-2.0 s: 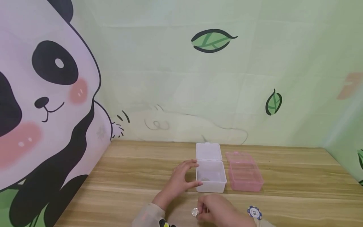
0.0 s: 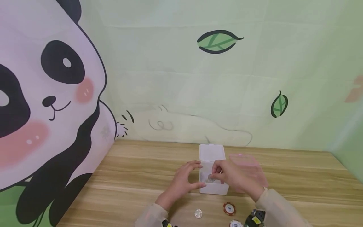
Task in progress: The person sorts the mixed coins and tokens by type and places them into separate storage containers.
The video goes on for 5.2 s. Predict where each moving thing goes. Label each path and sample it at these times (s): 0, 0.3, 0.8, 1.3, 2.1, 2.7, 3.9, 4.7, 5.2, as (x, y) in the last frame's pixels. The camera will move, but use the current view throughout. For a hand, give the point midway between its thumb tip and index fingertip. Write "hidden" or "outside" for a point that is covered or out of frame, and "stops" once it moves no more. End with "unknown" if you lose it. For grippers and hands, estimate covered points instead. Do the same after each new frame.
right hand: (208, 171) (208, 170) (205, 170) (206, 173) (206, 173) (207, 172) (206, 174) (206, 185) (201, 197)

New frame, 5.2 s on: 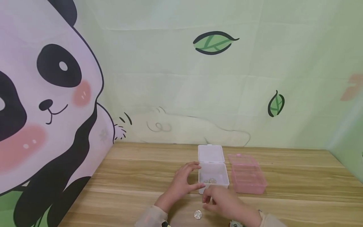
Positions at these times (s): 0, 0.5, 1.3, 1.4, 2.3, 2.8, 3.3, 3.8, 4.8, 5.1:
silver coin: (198, 214) (198, 214) (197, 214) (197, 214) (197, 214) (197, 214) (196, 213) (197, 215) (202, 202) (205, 198)
right hand: (200, 198) (196, 205) (194, 207) (195, 207) (195, 206) (195, 206) (193, 205) (193, 206) (199, 195) (201, 190)

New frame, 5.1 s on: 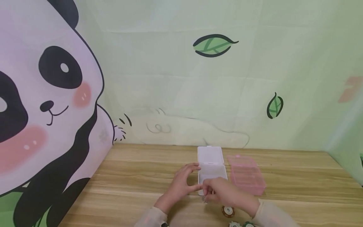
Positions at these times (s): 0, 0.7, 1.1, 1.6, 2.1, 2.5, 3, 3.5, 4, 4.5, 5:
silver coin: (204, 199) (207, 183) (206, 178) (205, 179) (206, 181) (206, 182) hidden hidden hidden hidden hidden
right hand: (201, 191) (204, 176) (204, 172) (202, 173) (202, 174) (203, 174) (204, 174) (203, 173) (207, 172) (213, 168) (224, 167)

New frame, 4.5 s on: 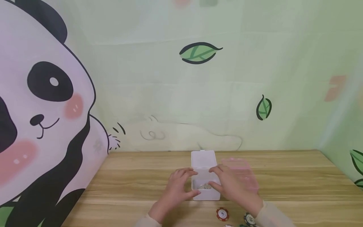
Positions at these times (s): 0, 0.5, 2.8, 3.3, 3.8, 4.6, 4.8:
white 100 poker chip: hidden hidden hidden hidden hidden (229, 206) (228, 197)
left hand: (195, 177) (209, 187) (221, 213) (221, 214) (222, 213) (223, 199) (222, 191)
right hand: (205, 172) (216, 171) (243, 177) stops

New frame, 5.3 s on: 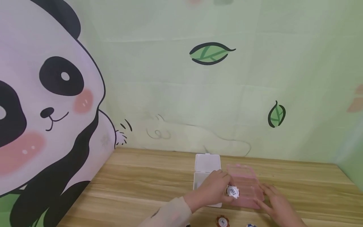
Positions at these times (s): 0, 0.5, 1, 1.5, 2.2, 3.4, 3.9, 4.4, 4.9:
white 100 poker chip: (233, 192) (237, 186) (237, 187) (235, 191) stops
left hand: (227, 186) (231, 181) (230, 182) (230, 180) (232, 180) (239, 217) (239, 224) (239, 226) (238, 226)

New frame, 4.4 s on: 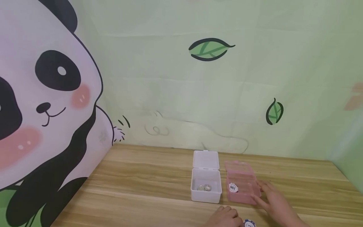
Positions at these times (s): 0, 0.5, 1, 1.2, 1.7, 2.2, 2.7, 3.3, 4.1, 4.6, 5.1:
green 20 poker chip: hidden hidden (240, 226) (240, 224) (239, 212) (239, 200) (238, 188) (238, 183) (238, 189) stops
left hand: (236, 222) (235, 222) (234, 220) (233, 216) (232, 206) (233, 193) (231, 183) (231, 179) (233, 179) (233, 178) (234, 182)

